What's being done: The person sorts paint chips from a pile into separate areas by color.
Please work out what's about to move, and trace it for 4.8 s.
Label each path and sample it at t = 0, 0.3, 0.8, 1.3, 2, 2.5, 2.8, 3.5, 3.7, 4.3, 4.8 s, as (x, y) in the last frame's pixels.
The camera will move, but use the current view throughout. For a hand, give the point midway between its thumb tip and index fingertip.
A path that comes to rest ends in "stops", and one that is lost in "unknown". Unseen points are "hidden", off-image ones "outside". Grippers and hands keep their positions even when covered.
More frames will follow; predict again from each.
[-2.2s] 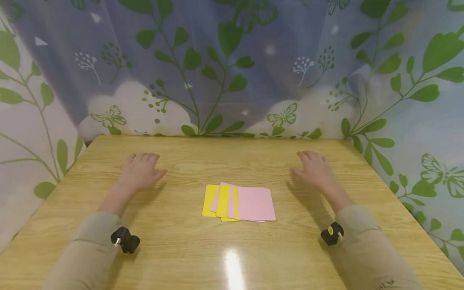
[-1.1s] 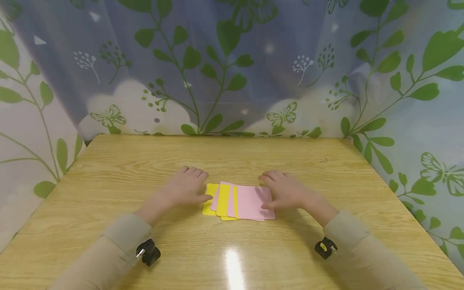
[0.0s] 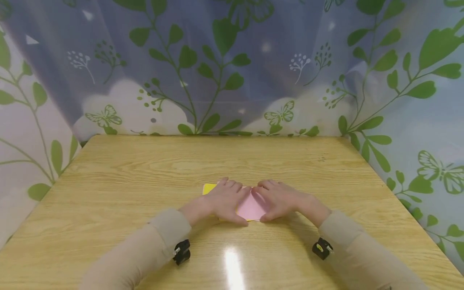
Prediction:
pink square paint chip: (253, 204) (253, 204) (253, 202) (252, 198) (247, 195) (230, 192) (215, 189) (169, 191) (158, 193) (149, 203) (146, 207)
left hand: (248, 201) (250, 199) (249, 197) (247, 195) (241, 192) (228, 191) (212, 188) (165, 194) (156, 197) (147, 205) (151, 203)
right hand: (255, 202) (255, 201) (255, 199) (254, 197) (251, 194) (236, 192) (223, 190) (183, 191) (173, 195) (163, 203) (162, 200)

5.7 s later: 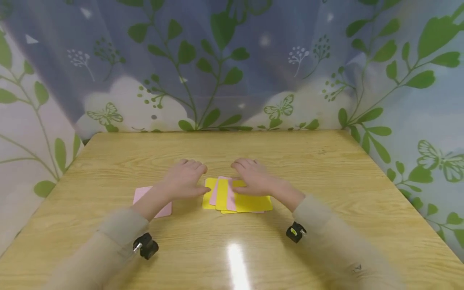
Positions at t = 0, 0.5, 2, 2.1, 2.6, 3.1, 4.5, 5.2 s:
yellow square paint chip: (252, 200) (255, 196) (255, 188) (256, 188) (281, 186) (308, 195) (310, 201) (310, 201)
pink square paint chip: (231, 199) (231, 199) (231, 199) (231, 199) (231, 199) (231, 199) (231, 199) (247, 196)
left hand: (208, 180) (239, 193) (246, 188) (248, 188) (270, 187) (294, 196) (247, 182) (237, 193)
right hand: (233, 176) (253, 190) (256, 188) (257, 187) (279, 186) (302, 194) (268, 175) (250, 193)

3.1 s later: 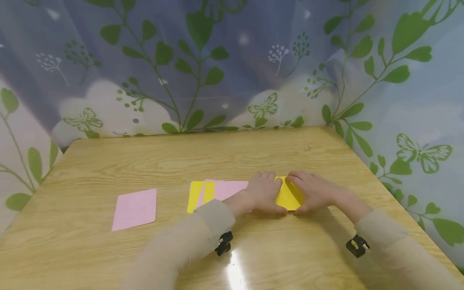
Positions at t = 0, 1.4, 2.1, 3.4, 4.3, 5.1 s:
pink square paint chip: (232, 191) (232, 191) (216, 200) (206, 191) (137, 199) (115, 208)
left hand: (280, 195) (233, 183) (222, 195) (210, 191) (151, 195) (127, 208)
right hand: (287, 192) (253, 175) (236, 194) (225, 187) (167, 196) (142, 205)

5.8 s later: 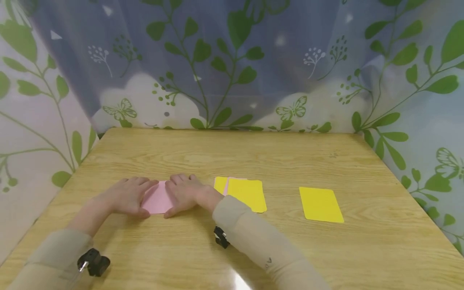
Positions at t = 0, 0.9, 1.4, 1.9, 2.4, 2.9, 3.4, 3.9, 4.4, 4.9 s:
yellow square paint chip: (247, 195) (247, 195) (247, 195) (252, 196) (251, 196) (251, 196) (251, 193) (254, 185) (279, 183) (314, 190)
left hand: (159, 194) (202, 185) (229, 190) (239, 194) (240, 194) (240, 194) (241, 193) (244, 185) (266, 186) (296, 191)
right hand: (169, 195) (225, 176) (248, 184) (253, 193) (252, 193) (252, 192) (251, 192) (254, 185) (274, 183) (307, 190)

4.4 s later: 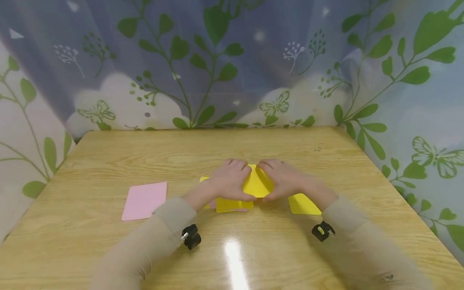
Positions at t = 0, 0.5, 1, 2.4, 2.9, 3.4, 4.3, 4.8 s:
yellow square paint chip: (257, 181) (294, 187) (309, 197) (304, 193) stops
yellow square paint chip: (234, 204) (234, 204) (234, 204) (234, 204) (231, 194) (229, 193) stops
left hand: (251, 184) (281, 187) (297, 196) (231, 181) (225, 191) stops
right hand: (259, 180) (292, 185) (303, 194) (251, 179) (240, 190) (239, 190) (236, 191) (234, 191)

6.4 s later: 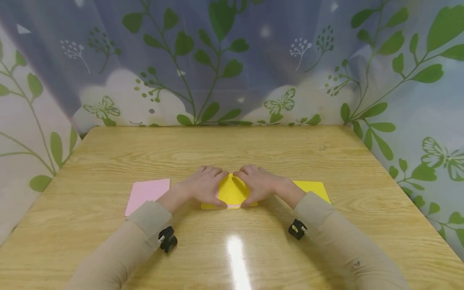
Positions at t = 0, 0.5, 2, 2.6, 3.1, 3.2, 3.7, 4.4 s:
yellow square paint chip: (233, 189) (233, 192) (245, 185) (276, 185) (305, 192) (309, 194) (312, 198) (311, 202)
left hand: (228, 186) (229, 188) (236, 186) (266, 186) (293, 193) (296, 194) (299, 196) (253, 177)
right hand: (237, 188) (236, 188) (252, 182) (279, 184) (305, 192) (308, 193) (310, 195) (275, 176)

